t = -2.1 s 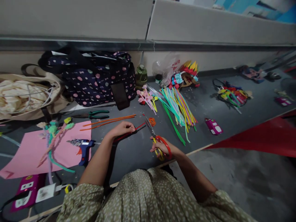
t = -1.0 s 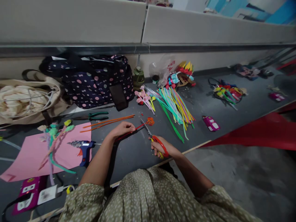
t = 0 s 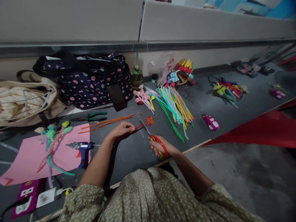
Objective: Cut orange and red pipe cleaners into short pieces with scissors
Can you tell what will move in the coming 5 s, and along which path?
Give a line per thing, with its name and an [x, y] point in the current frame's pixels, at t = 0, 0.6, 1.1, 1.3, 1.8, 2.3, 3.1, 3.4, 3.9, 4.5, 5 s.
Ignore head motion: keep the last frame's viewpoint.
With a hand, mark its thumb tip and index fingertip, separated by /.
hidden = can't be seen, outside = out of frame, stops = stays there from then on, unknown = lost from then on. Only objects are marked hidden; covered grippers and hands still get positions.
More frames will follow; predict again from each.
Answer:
red pipe cleaner: [131, 132] [131, 132] [131, 131] [132, 130] [131, 130] [128, 125] [128, 124] [128, 124] [128, 124] [127, 126] [127, 127]
left hand: [136, 129]/[134, 132] [136, 129]/[135, 132] [136, 129]/[135, 131] [135, 131]/[134, 131] [134, 131]/[132, 133] [132, 125]/[130, 127] stops
right hand: [150, 143]/[147, 140] [148, 141]/[148, 143] [147, 140]/[148, 143] [147, 140]/[149, 144] [147, 140]/[150, 145] unknown

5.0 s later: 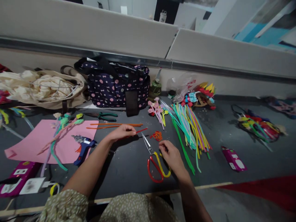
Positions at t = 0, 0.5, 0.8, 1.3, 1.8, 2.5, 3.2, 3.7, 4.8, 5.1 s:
scissors with red and yellow handles: [153, 156] [152, 155] [153, 155] [162, 154] [168, 157] [160, 155] [159, 152] [159, 152] [157, 153] [160, 154]
red pipe cleaner: [134, 134] [131, 138] [131, 139] [131, 138] [132, 140] [134, 143] [136, 143] [137, 142] [136, 141] [135, 140]
left hand: [137, 133]/[137, 136] [138, 136]/[137, 137] [138, 137]/[136, 138] [138, 135]/[135, 138] [139, 138]/[136, 140] [142, 142]/[137, 144] [144, 142]/[140, 145] [144, 141]/[141, 145] [142, 140]/[139, 143] [142, 139]/[139, 142]
right hand: [162, 145]/[159, 146] [156, 167]/[154, 155] [156, 161]/[157, 149] [160, 163]/[158, 156] [161, 160]/[161, 154] [157, 155]/[155, 157] [155, 152]/[157, 163] [155, 152]/[158, 161] [152, 152]/[155, 159] unknown

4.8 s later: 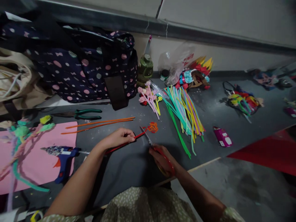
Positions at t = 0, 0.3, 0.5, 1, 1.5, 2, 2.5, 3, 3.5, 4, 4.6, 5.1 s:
red pipe cleaner: [129, 141] [127, 141] [126, 142] [127, 144] [129, 143] [131, 143] [134, 140] [135, 140] [135, 140] [136, 140] [133, 141] [130, 141]
left hand: [136, 140]/[133, 143] [135, 139]/[132, 142] [134, 140]/[131, 142] [135, 141]/[133, 142] [138, 141]/[135, 142] [140, 140]/[136, 142] [141, 138]/[137, 141] [141, 138]/[137, 140] [141, 137]/[137, 140] [139, 142]/[136, 143] [135, 143]/[131, 145] [135, 141]/[132, 143]

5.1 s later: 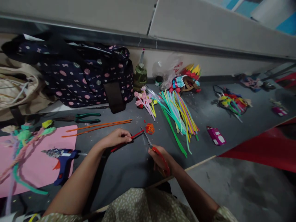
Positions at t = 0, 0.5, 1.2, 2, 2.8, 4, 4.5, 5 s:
right hand: [149, 150]/[151, 155] [146, 143]/[145, 144] [154, 156]/[150, 150] [151, 152]/[150, 155] [150, 149]/[152, 155] [148, 149]/[150, 154] [149, 150]/[149, 150] [153, 154]/[150, 148]

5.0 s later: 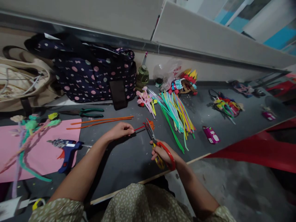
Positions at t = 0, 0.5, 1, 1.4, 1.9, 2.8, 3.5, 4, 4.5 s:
right hand: [152, 148]/[150, 143] [151, 147]/[148, 144] [150, 147]/[148, 145] [150, 147]/[148, 144] [150, 145]/[147, 143] [149, 142]/[149, 148] unknown

